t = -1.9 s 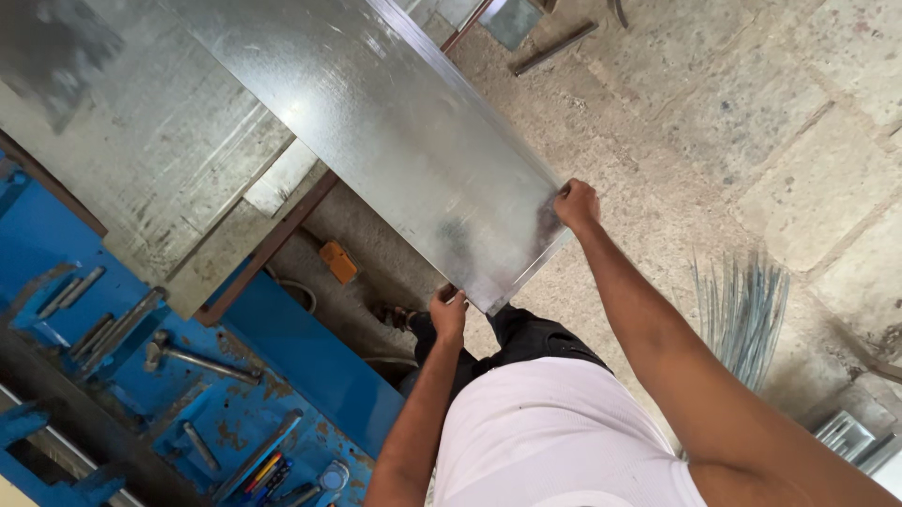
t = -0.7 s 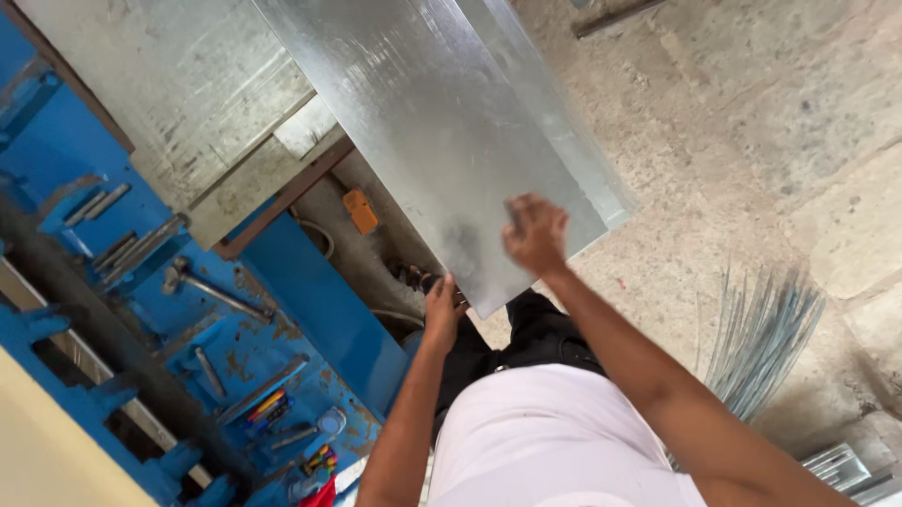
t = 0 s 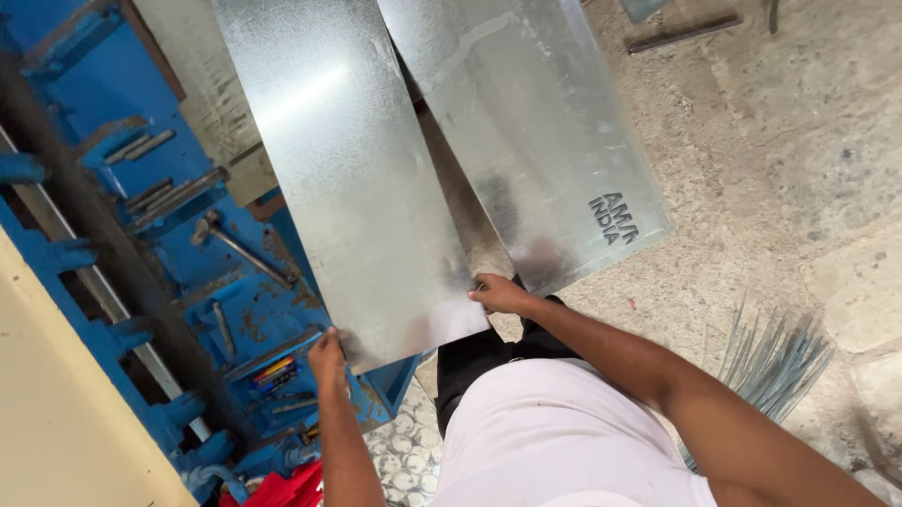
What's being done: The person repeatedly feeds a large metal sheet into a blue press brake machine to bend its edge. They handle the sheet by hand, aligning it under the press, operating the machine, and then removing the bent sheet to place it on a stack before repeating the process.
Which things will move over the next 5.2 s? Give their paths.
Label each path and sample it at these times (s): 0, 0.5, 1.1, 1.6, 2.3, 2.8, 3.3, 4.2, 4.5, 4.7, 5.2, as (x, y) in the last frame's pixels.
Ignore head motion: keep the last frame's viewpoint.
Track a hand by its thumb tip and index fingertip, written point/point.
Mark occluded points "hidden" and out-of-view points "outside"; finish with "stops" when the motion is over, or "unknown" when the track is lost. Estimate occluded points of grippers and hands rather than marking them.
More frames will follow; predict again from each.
long plain galvanized metal sheet: (345, 155) (346, 160) (310, 172) (326, 151) (329, 128) (223, 184) (246, 222) (219, 132) (236, 140) (231, 151) (169, 226)
left hand: (334, 320)/(341, 324) (408, 344)/(410, 341) (393, 341)/(390, 341) (421, 325)/(417, 324) (451, 343)/(446, 344) (320, 361)/(315, 368) (359, 380)/(367, 381) (332, 376)/(338, 375) (319, 369)/(321, 369) (327, 368)/(327, 363) (295, 401)/(297, 397)
right hand: (470, 294)/(474, 286) (474, 286)/(479, 295) (434, 294)/(440, 280) (435, 281)/(444, 275) (474, 287)/(476, 275) (365, 315)/(382, 309) (401, 281)/(410, 279) (316, 216)/(333, 213) (318, 207)/(332, 207) (312, 206)/(325, 209) (255, 246)/(268, 247)

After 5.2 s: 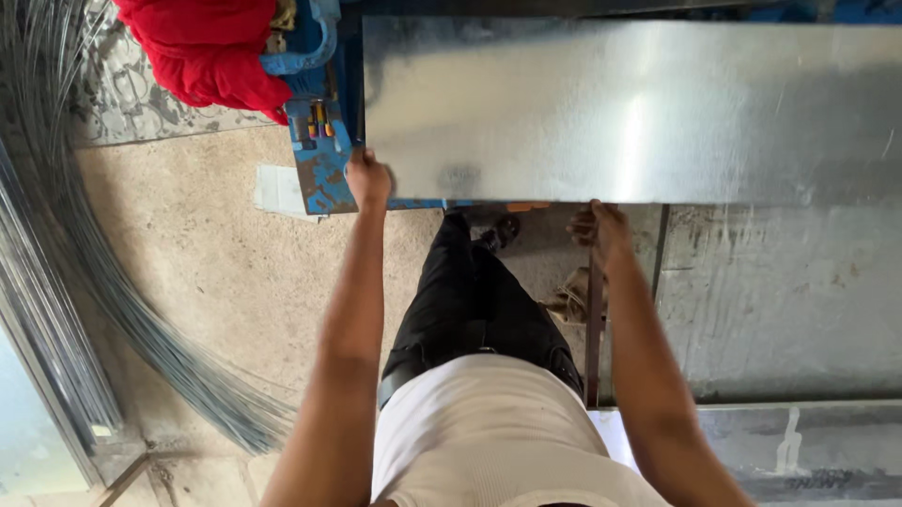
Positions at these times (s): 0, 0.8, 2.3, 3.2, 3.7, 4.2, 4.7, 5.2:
long plain galvanized metal sheet: (662, 113) (612, 49) (590, 50) (570, 48) (581, 45) (585, 37) (579, 49) (590, 45)
left hand: (367, 153)/(371, 153) (341, 114)/(337, 107) (321, 91)/(320, 94) (319, 82)/(317, 82) (315, 94)/(319, 99) (316, 107)/(317, 111) stops
right hand: (595, 202)/(587, 213) (507, 134)/(500, 139) (464, 153)/(457, 156) (511, 106)/(522, 88) (505, 114)/(518, 91) (490, 119)/(512, 91) (493, 126)/(513, 100) (494, 125)/(512, 99)

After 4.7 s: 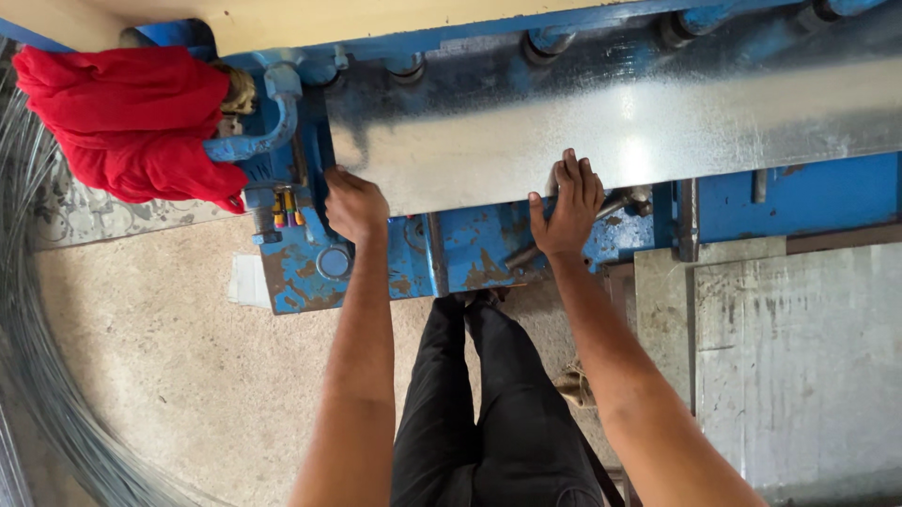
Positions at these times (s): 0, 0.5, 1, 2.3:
long plain galvanized metal sheet: (634, 113) (644, 110) (657, 107) (672, 122)
left hand: (341, 168)/(343, 173) (344, 171)/(340, 171) (341, 172)/(341, 175) (367, 187)/(363, 191)
right hand: (535, 191)/(557, 164) (536, 189)/(556, 164) (536, 191)/(559, 164) (537, 214)/(575, 178)

